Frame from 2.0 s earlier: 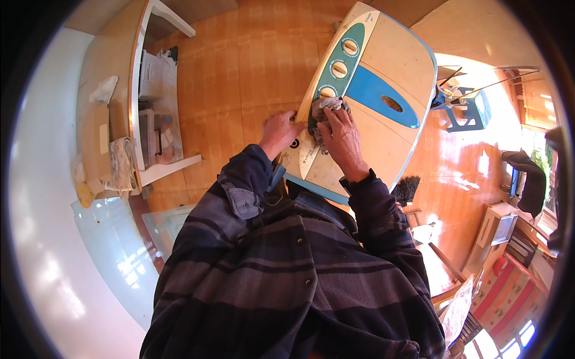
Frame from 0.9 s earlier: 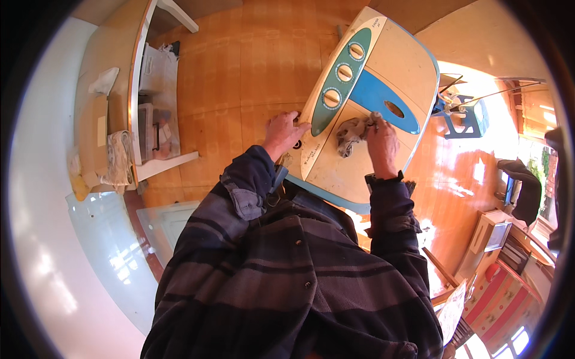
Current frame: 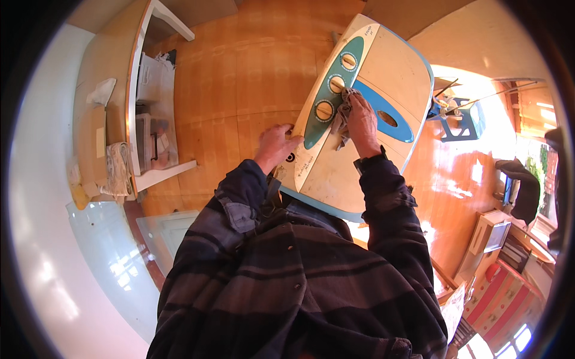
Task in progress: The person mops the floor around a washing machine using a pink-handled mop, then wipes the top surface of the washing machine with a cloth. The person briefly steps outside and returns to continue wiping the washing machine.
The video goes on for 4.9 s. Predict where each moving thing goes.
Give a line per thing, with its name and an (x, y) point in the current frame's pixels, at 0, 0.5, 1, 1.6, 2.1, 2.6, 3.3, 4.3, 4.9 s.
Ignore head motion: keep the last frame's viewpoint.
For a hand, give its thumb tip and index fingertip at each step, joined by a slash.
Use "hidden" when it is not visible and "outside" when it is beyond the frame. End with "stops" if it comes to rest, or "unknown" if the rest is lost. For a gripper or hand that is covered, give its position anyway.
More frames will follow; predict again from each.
grey cleaning cloth: (342, 117) (324, 96) (346, 113) (349, 115) (333, 64) (318, 73) (317, 91) (355, 77) (354, 77)
right hand: (350, 106)/(347, 92) (330, 100)/(330, 83) (356, 101)/(355, 92) (358, 96)/(354, 91) (328, 85)/(327, 68) (326, 88)/(316, 77) (320, 110)/(316, 93) (348, 88)/(352, 77) (350, 84)/(354, 74)

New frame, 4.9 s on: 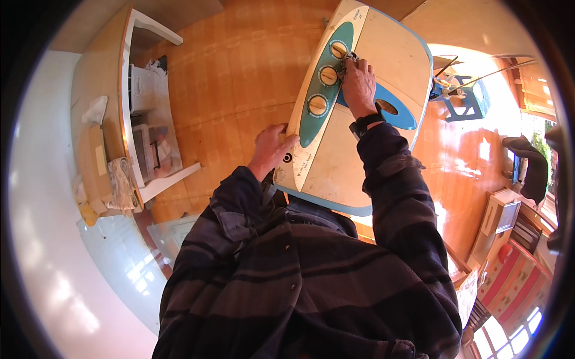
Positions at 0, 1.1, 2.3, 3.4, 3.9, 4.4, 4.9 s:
grey cleaning cloth: (347, 65) (339, 87) (307, 120) (346, 74) (319, 159) (332, 130) (352, 87)
left hand: (297, 137)/(290, 129) (294, 134)/(287, 128) (260, 140)/(256, 141) (204, 204)/(207, 208) (216, 196)/(219, 202) (232, 225)/(235, 230) (292, 273)/(296, 275)
right hand: (344, 73)/(347, 61) (335, 101)/(336, 87) (309, 134)/(306, 115) (343, 82)/(346, 67) (319, 172)/(318, 154) (337, 140)/(330, 126) (347, 105)/(346, 86)

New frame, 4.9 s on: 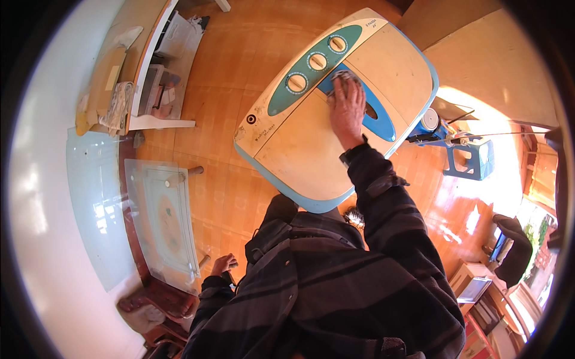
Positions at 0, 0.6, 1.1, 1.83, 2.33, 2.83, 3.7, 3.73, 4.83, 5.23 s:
grey cleaning cloth: (342, 83) (320, 133) (365, 53) (359, 47) (318, 45) (324, 55) (326, 38) (326, 38) (331, 41) (334, 47)
left hand: (230, 251)/(233, 256) (243, 202)/(241, 207) (299, 166)/(284, 179) (311, 159)/(293, 171) (309, 161)/(289, 174) (306, 164)/(283, 174) (307, 163)/(284, 173) (307, 163)/(284, 173) (307, 162)/(288, 174) (307, 161)/(289, 172)
right hand: (332, 99)/(336, 80) (334, 147)/(318, 139) (364, 65)/(357, 54) (363, 61)/(354, 52) (327, 60)/(316, 44) (328, 69)/(317, 52) (339, 44)/(326, 37) (340, 44)/(327, 37) (341, 47)/(330, 40) (336, 50)/(330, 47)

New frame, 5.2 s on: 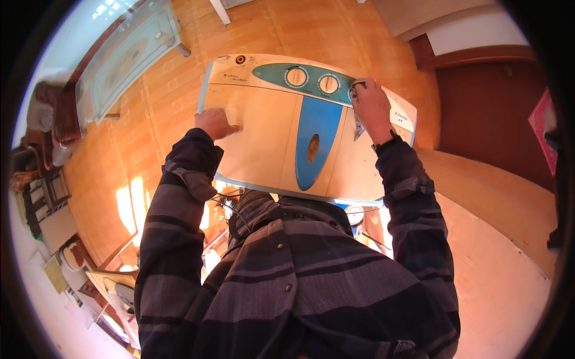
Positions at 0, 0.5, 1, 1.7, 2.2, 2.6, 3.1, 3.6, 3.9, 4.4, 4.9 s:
grey cleaning cloth: (358, 94) (351, 137) (358, 121) (350, 114) (349, 112) (354, 124) (351, 117) (349, 116) (346, 120) (351, 115) (347, 107)
right hand: (355, 98)/(356, 91) (355, 121)/(358, 120) (367, 93)/(370, 95) (361, 87)/(367, 90) (357, 93)/(363, 96) (362, 101)/(367, 103) (359, 85)/(363, 87) (360, 89)/(362, 89) (356, 91)/(359, 92) (360, 85)/(363, 87) (339, 123)/(348, 111)

